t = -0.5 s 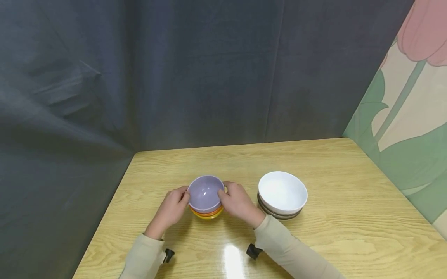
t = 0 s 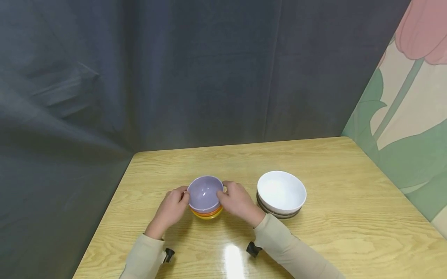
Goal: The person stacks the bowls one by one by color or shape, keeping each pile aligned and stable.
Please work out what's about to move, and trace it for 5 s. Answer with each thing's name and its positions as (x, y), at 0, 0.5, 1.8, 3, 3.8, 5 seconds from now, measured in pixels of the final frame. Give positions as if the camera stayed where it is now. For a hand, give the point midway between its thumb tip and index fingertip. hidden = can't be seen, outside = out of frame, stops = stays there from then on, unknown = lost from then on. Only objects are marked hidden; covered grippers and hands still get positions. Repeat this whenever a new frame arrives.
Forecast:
left hand: (195, 190) (198, 195) (206, 202) (206, 200) (197, 190) (196, 187)

